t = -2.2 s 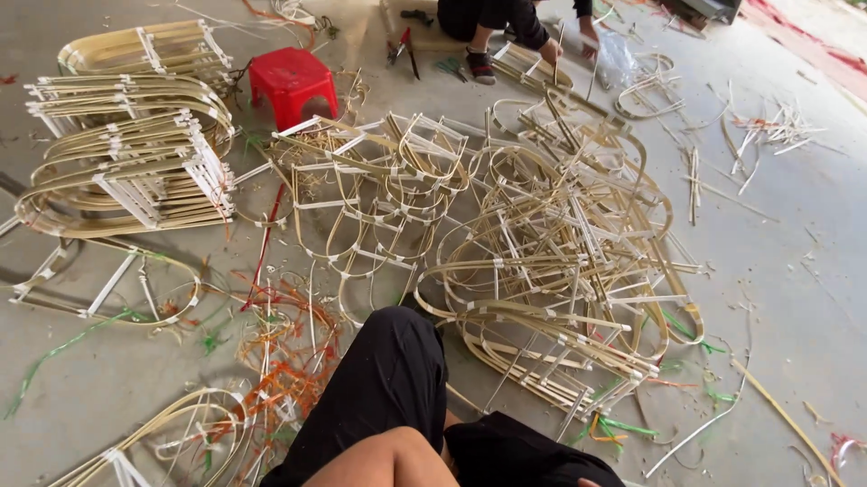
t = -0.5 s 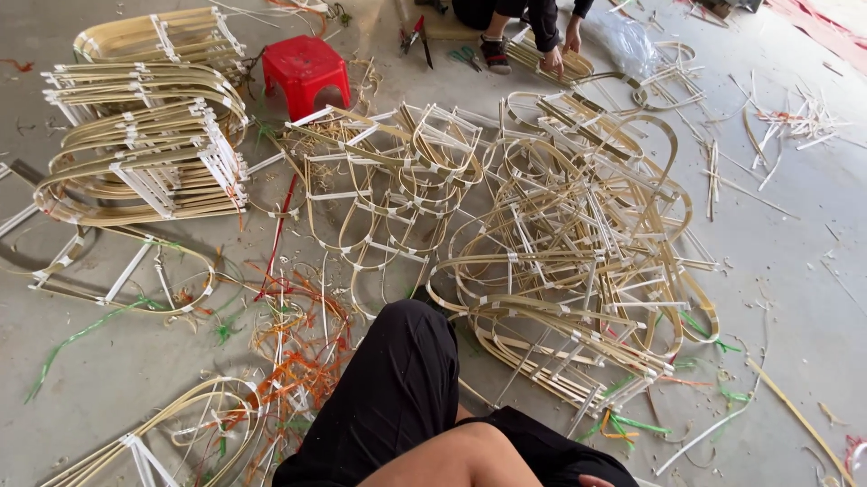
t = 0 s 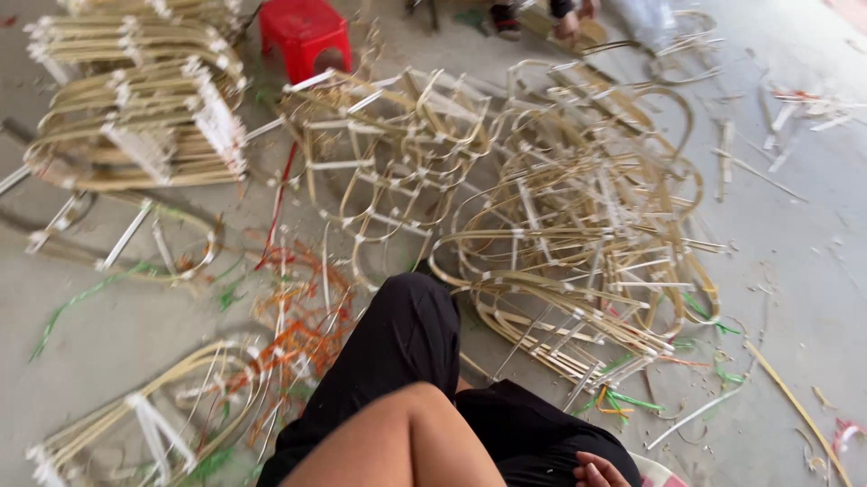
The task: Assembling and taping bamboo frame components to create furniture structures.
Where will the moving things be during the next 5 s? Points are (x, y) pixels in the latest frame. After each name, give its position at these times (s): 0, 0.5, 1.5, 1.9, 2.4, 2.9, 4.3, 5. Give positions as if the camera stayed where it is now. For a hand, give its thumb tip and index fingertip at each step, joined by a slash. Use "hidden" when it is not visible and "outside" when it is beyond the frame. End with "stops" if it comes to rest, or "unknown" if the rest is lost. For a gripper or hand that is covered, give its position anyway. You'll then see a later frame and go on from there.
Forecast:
U-shaped bamboo frame with white crossbars: (149, 413) (149, 413) (442, 294) (524, 320) (508, 331) (525, 334) (538, 415) (462, 456)
right hand: (588, 463)/(580, 455) (591, 448)/(580, 440) (560, 364)/(505, 358) (592, 413)/(557, 429) (560, 447)/(530, 458) (546, 440)/(548, 405) (618, 442)/(620, 401) (532, 425)/(530, 423)

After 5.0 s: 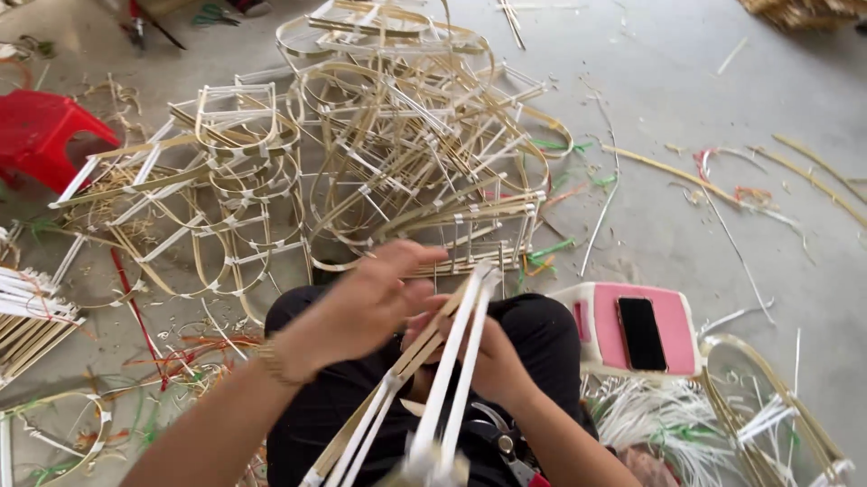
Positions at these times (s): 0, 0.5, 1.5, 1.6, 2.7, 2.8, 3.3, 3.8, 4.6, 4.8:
U-shaped bamboo frame with white crossbars: (400, 406) (349, 427) (386, 480) (387, 482) (373, 473) (347, 405) (322, 398) hidden hidden hidden
U-shaped bamboo frame with white crossbars: outside outside outside outside outside outside outside outside (133, 482) (134, 274)
red-handled pruning shears: (509, 449) (509, 449) (497, 416) (499, 421) (503, 388) (514, 410) (506, 431) stops
left hand: (428, 285)/(444, 256) (399, 297)/(400, 307) (450, 379)/(464, 382) (452, 382)/(465, 383) (443, 365)/(456, 366) (385, 275)/(391, 269) (257, 409)/(244, 374) unknown
right hand: (448, 334)/(447, 333) outside/(529, 421) (517, 475)/(503, 384) (520, 478)/(505, 387) (508, 428)/(505, 400) (527, 466)/(512, 401) (550, 430)/(549, 398) (544, 338)/(539, 323) (579, 340)/(575, 352) (521, 313)/(498, 317)

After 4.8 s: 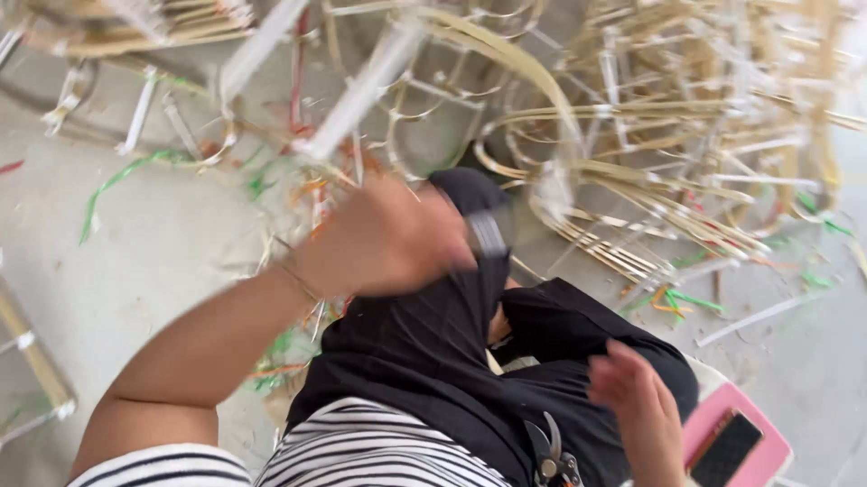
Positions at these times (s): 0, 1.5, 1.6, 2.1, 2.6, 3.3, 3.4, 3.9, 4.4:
U-shaped bamboo frame with white crossbars: (406, 95) (661, 283) (656, 281) (633, 279) (536, 311) (535, 305) (541, 301) (825, 303) (700, 378)
left hand: (441, 254)/(425, 236) (558, 265)/(569, 226) (553, 262)/(571, 225) (579, 363)/(600, 307) (478, 352)/(470, 342) (485, 352)/(479, 346) (488, 348)/(481, 344) (599, 188)/(554, 240) (661, 229)/(671, 185)
right hand: (650, 373)/(616, 352) (655, 359)/(657, 327) (650, 357)/(652, 326) (604, 334)/(592, 317) (516, 405)/(529, 374) (501, 369)/(512, 358) (503, 365)/(514, 355) (766, 388)/(820, 361) (710, 371)/(683, 357)

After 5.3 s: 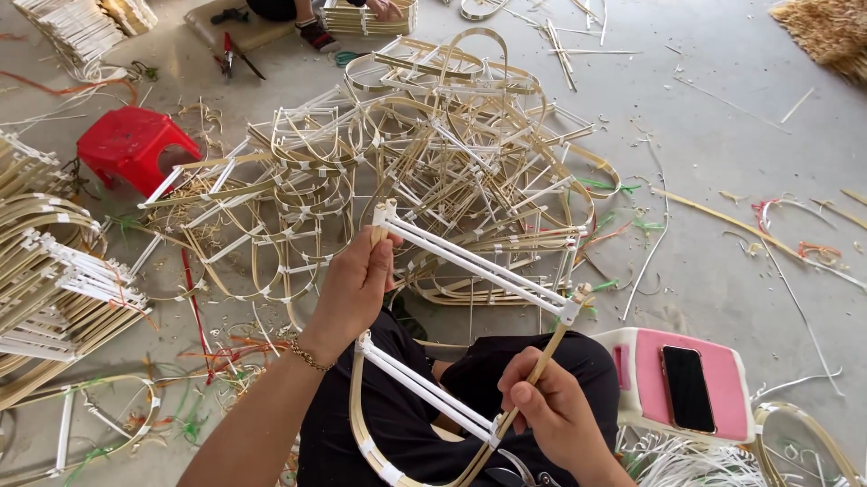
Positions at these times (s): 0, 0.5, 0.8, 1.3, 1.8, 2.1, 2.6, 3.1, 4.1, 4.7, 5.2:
U-shaped bamboo frame with white crossbars: (440, 365) (316, 399) (312, 398) (311, 400) (324, 373) (414, 379) (358, 440) (350, 440) (339, 331) outside outside
red-handled pruning shears: (522, 476) (522, 476) (522, 476) (522, 476) (522, 476) (522, 476) (522, 476) (522, 476) (522, 476) (542, 430) (550, 426)
left hand: (389, 243)/(392, 254) (447, 411)/(431, 415) (452, 439)/(440, 434) (450, 457)/(434, 440) (470, 383)/(457, 377) (431, 372)/(427, 359) (429, 405)/(432, 398) (436, 414)/(439, 407) (347, 243)/(351, 218) (464, 408)/(485, 400) (477, 421)/(491, 425)
right hand: (518, 386)/(507, 387) (512, 410)/(492, 426) (475, 437)/(480, 470) (461, 440)/(476, 470) (520, 421)/(513, 396) (448, 402)/(456, 367) (445, 398)/(459, 374) (448, 404)/(461, 378) outside outside/(527, 458) outside/(529, 447)

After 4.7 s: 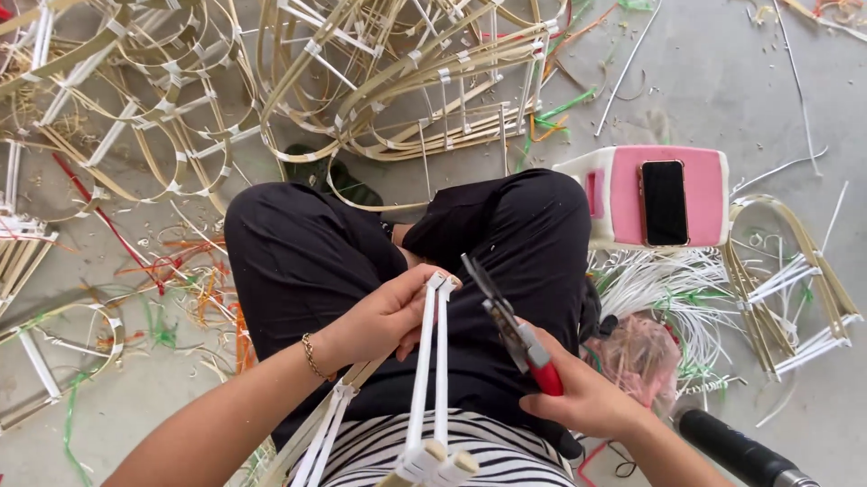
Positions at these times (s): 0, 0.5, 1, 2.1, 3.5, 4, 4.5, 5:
U-shaped bamboo frame with white crossbars: (373, 413) (387, 415) (382, 413) (378, 409) (397, 432) (400, 430) (391, 429) (305, 212)
red-handled pruning shears: (518, 338) (530, 338) (508, 333) (535, 268) (529, 352) (528, 348) (515, 326) (505, 378)
left hand: (435, 300)/(459, 286) (451, 310)/(468, 309) (445, 305)/(461, 306) (453, 292)/(473, 281) (474, 313)/(483, 319) (475, 321)/(488, 324) (468, 309)/(479, 318) (84, 10)/(100, 32)
right hand: (527, 408)/(510, 329) (534, 414)/(512, 323) (503, 371)/(496, 334) (515, 313)/(520, 281) (535, 400)/(519, 317) (531, 393)/(521, 322) (521, 359)/(514, 326) (528, 405)/(512, 344)

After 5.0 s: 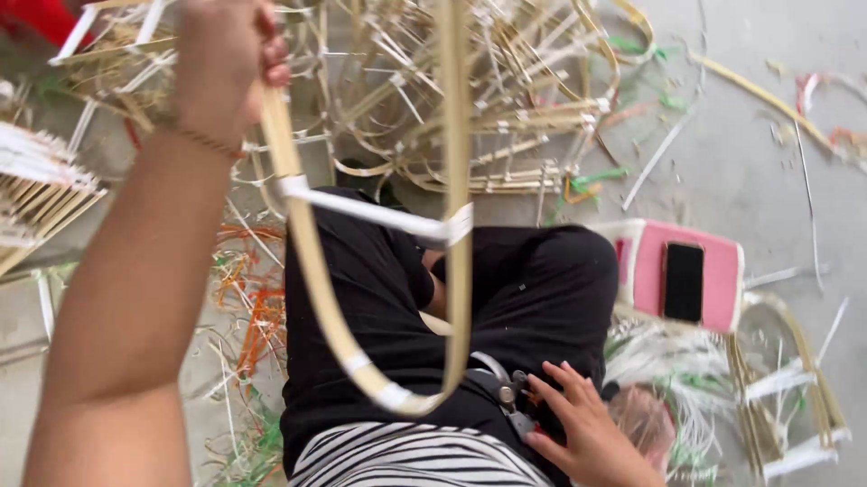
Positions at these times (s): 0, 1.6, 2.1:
left hand: outside/(259, 10) (398, 215)/(383, 183) (310, 436)/(302, 434)

